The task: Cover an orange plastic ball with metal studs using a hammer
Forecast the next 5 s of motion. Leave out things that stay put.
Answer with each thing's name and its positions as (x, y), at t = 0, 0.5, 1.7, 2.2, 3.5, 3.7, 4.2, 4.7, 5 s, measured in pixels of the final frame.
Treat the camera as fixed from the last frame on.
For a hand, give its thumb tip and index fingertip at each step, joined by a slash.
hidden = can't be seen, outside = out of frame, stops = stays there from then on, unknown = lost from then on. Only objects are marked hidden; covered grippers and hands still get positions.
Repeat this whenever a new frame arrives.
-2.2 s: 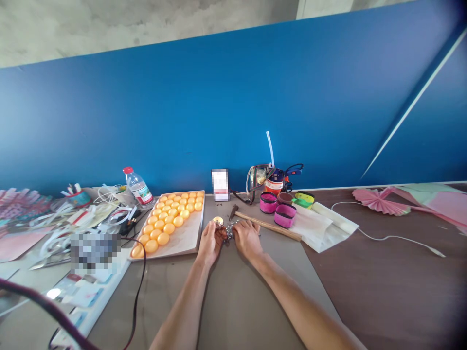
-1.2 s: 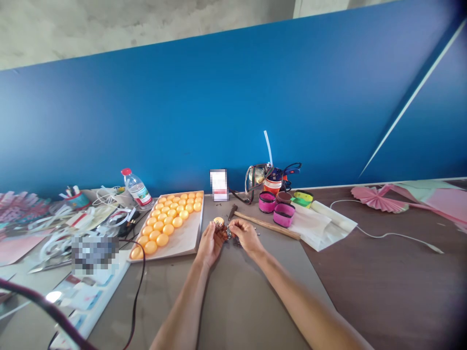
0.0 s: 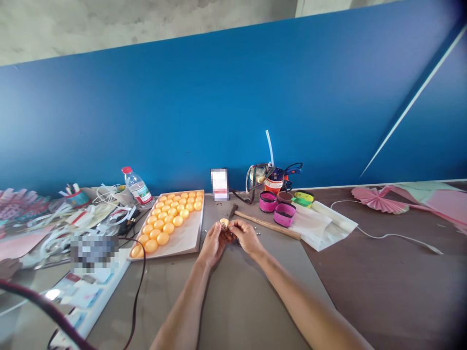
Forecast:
left hand: (220, 223)/(228, 227) (220, 223)/(228, 227) (215, 221)/(223, 223) (214, 220)/(221, 222) (223, 225)/(223, 218) (223, 225)/(224, 219) (223, 225)/(224, 219) (210, 219)/(217, 220) (210, 219)/(217, 220)
right hand: (229, 227)/(230, 229) (229, 227)/(231, 230) (236, 225)/(233, 224) (237, 233)/(234, 235) (230, 227)/(229, 227) (230, 227)/(230, 227) (233, 223)/(233, 225) (259, 225)/(255, 217) (259, 222)/(254, 217)

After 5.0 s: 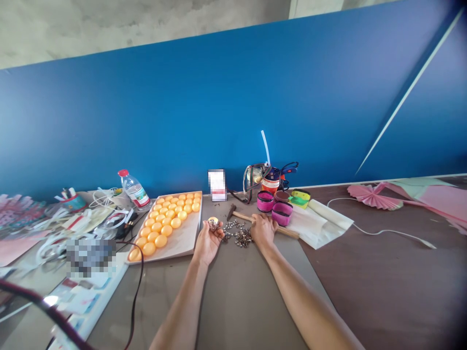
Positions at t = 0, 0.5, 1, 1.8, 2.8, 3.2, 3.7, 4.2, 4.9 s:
hammer with wooden handle: (262, 224) (249, 218) (249, 220) (243, 224) (266, 222) stops
right hand: (258, 222)/(252, 217) (246, 220)/(241, 215) (246, 221)/(240, 217) (242, 224)/(236, 220) (259, 219)/(255, 216) (258, 220)/(254, 219) (248, 224)/(244, 224) (248, 222)/(244, 224) (230, 228)/(228, 227)

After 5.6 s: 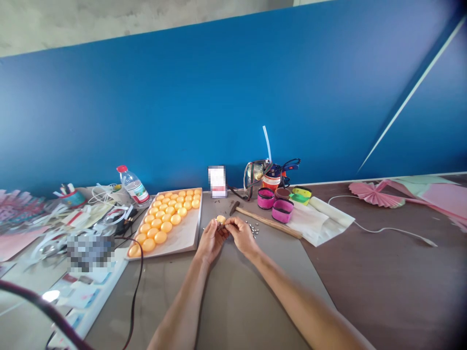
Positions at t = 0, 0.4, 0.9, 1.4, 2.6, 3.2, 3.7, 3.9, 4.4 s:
right hand: (227, 225)/(226, 225) (226, 225)/(226, 226) (227, 226)/(228, 228) (228, 224)/(230, 226) (239, 223)/(237, 224) (235, 227)/(234, 230) (237, 224)/(232, 224) (238, 224)/(232, 223) (234, 222)/(232, 226)

